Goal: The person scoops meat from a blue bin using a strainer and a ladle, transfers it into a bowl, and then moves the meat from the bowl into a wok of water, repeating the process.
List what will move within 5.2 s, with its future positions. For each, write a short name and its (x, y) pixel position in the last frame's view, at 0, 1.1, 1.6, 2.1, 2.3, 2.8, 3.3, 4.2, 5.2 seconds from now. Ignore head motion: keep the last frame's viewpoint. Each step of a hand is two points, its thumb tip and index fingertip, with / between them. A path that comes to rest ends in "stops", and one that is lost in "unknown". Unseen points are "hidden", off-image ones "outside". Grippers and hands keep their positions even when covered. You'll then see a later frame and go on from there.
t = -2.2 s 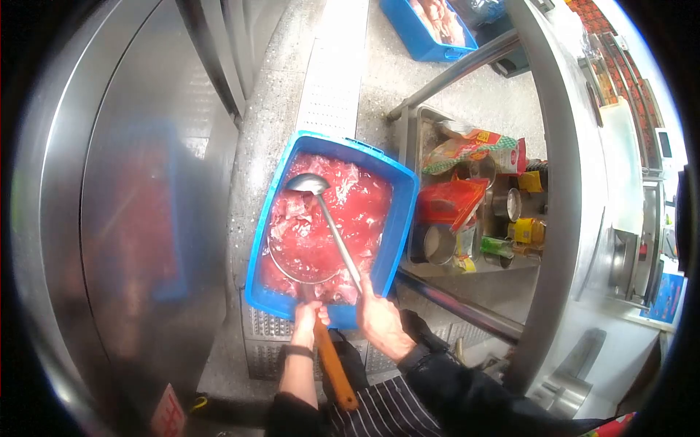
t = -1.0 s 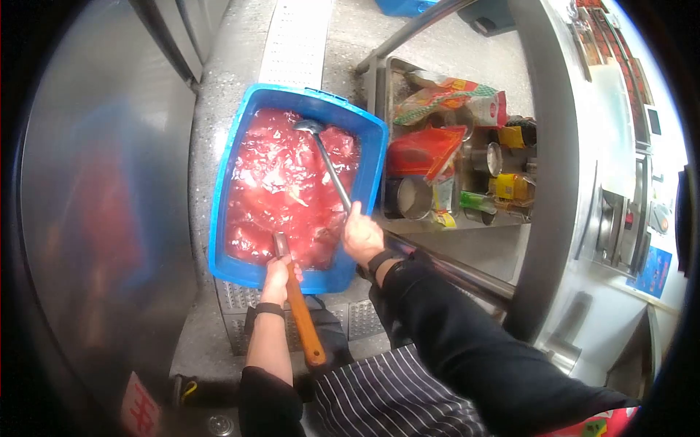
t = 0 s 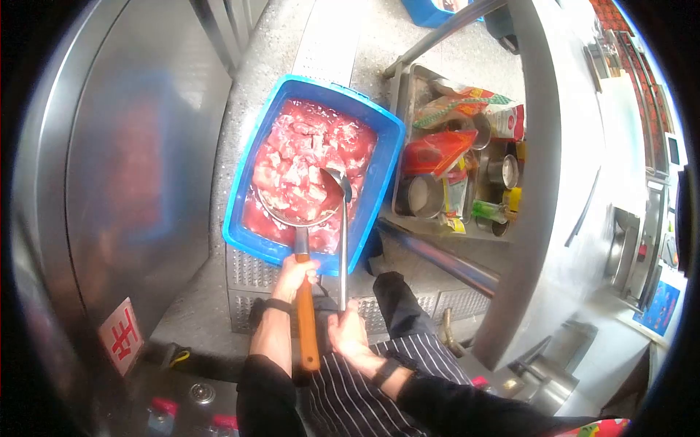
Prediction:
wire strainer with wooden handle: (301, 224) (345, 350) outside outside outside outside outside outside outside
long steel ladle: (345, 229) (666, 231) hidden hidden outside outside hidden hidden outside
large heap of raw meat chunks: (295, 180) (392, 313) hidden outside outside outside outside outside outside
left hand: (317, 264)/(313, 261) outside outside outside outside outside outside outside outside
right hand: (334, 315)/(345, 312) (604, 372)/(604, 355) (610, 407)/(611, 408) outside outside outside outside outside outside

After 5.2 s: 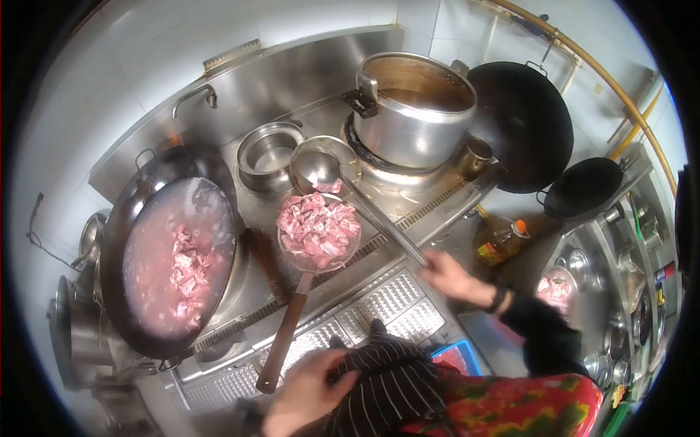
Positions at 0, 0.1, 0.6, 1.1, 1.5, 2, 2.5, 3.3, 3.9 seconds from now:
wire strainer with wooden handle: (311, 265) (311, 265) (320, 264) (330, 262) stops
long steel ladle: (366, 205) (381, 227) (375, 230) (388, 243) (412, 239) (418, 236) (411, 238) (420, 240) (423, 253)
left hand: (350, 372)/(340, 353) (297, 362)/(286, 349) (323, 294)/(330, 297) (293, 232)/(279, 226) (303, 205)/(302, 198) (322, 231)/(317, 214) (321, 222)/(315, 209) (311, 202)/(311, 203) (318, 226)/(316, 220)
right hand: (421, 272)/(419, 268) (432, 290)/(433, 282) (416, 302)/(418, 295) (429, 313)/(429, 306) (445, 313)/(446, 310) (446, 307)/(446, 304) (441, 310)/(440, 306) (444, 312)/(443, 307) (446, 324)/(445, 319)

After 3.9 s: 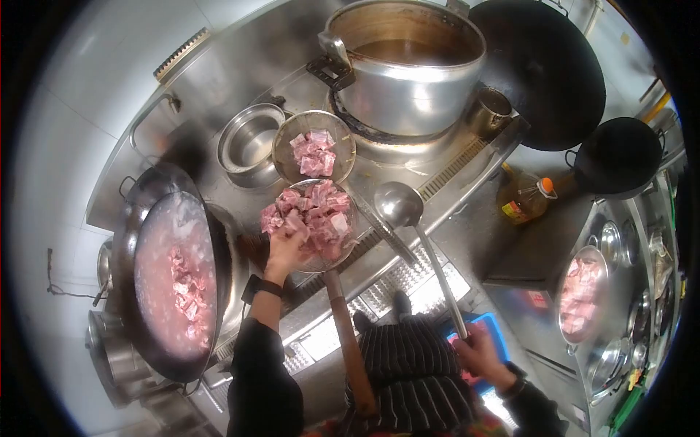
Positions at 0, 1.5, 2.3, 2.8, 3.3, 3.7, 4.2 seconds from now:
wire strainer with wooden handle: (327, 264) (327, 264) (327, 264) (327, 264) (327, 264) (321, 263) (304, 272)
long steel ladle: (430, 253) (433, 252) (432, 250) (433, 251) (431, 246) (429, 238) (430, 226)
large heap of raw meat chunks: (313, 220) (313, 220) (313, 220) (313, 220) (313, 220) (310, 224) (289, 222)
left hand: (304, 232)/(301, 224) (292, 193)/(288, 190) (302, 212)/(297, 205) (284, 216)/(274, 210) (285, 242)/(274, 238) (330, 282)/(339, 291) (315, 302)/(317, 308)
right hand: (454, 342)/(455, 332) (456, 342)/(458, 333) (456, 338)/(457, 332) (454, 342)/(456, 333) (454, 337)/(456, 333) (453, 331)/(454, 324) (457, 323)/(455, 316)

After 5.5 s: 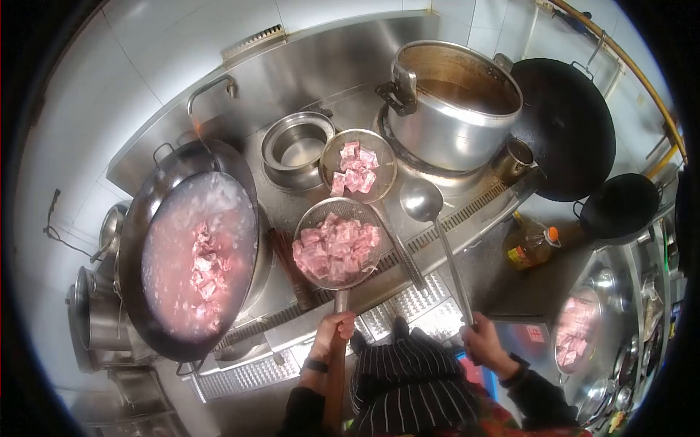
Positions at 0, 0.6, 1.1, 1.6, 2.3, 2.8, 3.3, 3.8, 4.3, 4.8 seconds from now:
wire strainer with wooden handle: (341, 282) (332, 288) (332, 288) (332, 288) (332, 288) (332, 288) (332, 288) (332, 288) (333, 288) (328, 252)
long steel ladle: (447, 249) (375, 256) (371, 261) (371, 252) (373, 253) (370, 244) (376, 234) (418, 237) (427, 248) (448, 223)
large heap of raw meat chunks: (336, 247) (321, 248) (321, 248) (321, 248) (321, 248) (321, 248) (321, 248) (321, 248) (324, 252) (324, 197)
left hand: (348, 311)/(347, 316) (338, 281)/(326, 269) (345, 256)/(339, 240) (315, 265)/(305, 253) (319, 265)/(316, 258) (275, 298)/(262, 289) (335, 244)/(329, 232) (319, 222)/(322, 214) (340, 311)/(349, 317) (332, 312)/(335, 307)
right hand: (463, 327)/(465, 324) (417, 308)/(424, 298) (414, 310)/(422, 316) (414, 312)/(419, 314) (414, 309)/(424, 303) (417, 307)/(426, 301) (421, 313)/(430, 307) (446, 322)/(456, 322) (453, 330)/(461, 331) (461, 313)/(464, 314)

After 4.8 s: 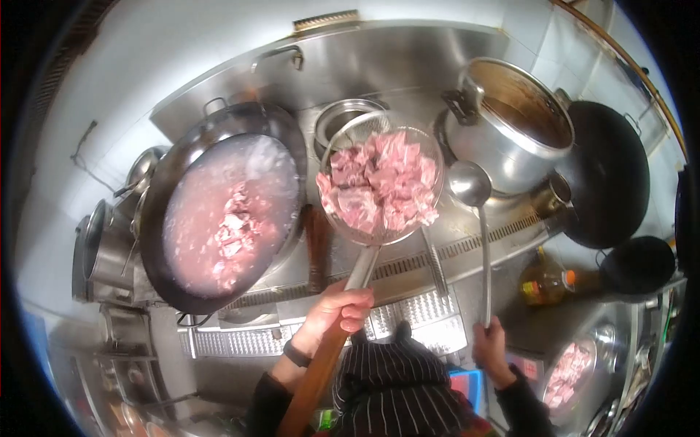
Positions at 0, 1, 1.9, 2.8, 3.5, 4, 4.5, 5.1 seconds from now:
wire strainer with wooden handle: (373, 236) (153, 208) (128, 296) (354, 250) (365, 264) (358, 240) stops
long steel ladle: (485, 238) (380, 202) (205, 143) (448, 152) (437, 141) (502, 245) (527, 324) (549, 426)
fine mesh skimmer with steel handle: (421, 224) (421, 224) (421, 224) (421, 224) (421, 224) (421, 224) (503, 234) (600, 401)
large heap of raw meat chunks: (378, 184) (230, 207) (230, 207) hidden hidden hidden hidden hidden
left hand: (364, 295)/(367, 291) (166, 250)/(158, 247) (158, 339)/(154, 330) (341, 319)/(345, 304) (359, 302)/(358, 306) (427, 264)/(431, 270) (442, 273)/(436, 278) (509, 391)/(510, 389)
right hand: (476, 328)/(478, 329) (447, 308)/(445, 280) (249, 168)/(257, 170) (475, 212)/(478, 201) (463, 206)/(464, 190) (503, 337)/(512, 320) (482, 410)/(497, 398) outside

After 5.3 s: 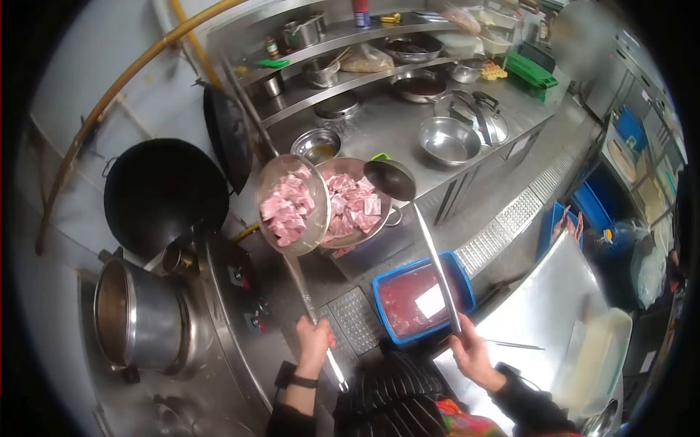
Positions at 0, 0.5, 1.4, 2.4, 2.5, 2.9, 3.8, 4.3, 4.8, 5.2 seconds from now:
wire strainer with wooden handle: outside outside outside (244, 434) (245, 434) (245, 432) outside (260, 375) (387, 304) (392, 297)
long steel ladle: (427, 235) (417, 235) (240, 405) (229, 380) (230, 369) (216, 365) (249, 428) (307, 318) (453, 296) (450, 296)
fine mesh skimmer with steel handle: (292, 247) (260, 229) (204, 406) (204, 406) (204, 406) (204, 406) (204, 406) hidden hidden hidden
left hand: (325, 320)/(320, 322) (306, 302)/(299, 302) outside outside outside outside outside (300, 432)/outside (371, 334)/(366, 338) (383, 313)/(382, 318)
right hand: (452, 339)/(457, 316) (444, 339)/(447, 317) (286, 407)/(281, 392) (296, 398)/(286, 383) (300, 391)/(290, 375) (270, 382)/(259, 367) (304, 419)/(290, 411) (357, 366)/(359, 359) (440, 322)/(439, 334) (426, 317)/(431, 322)

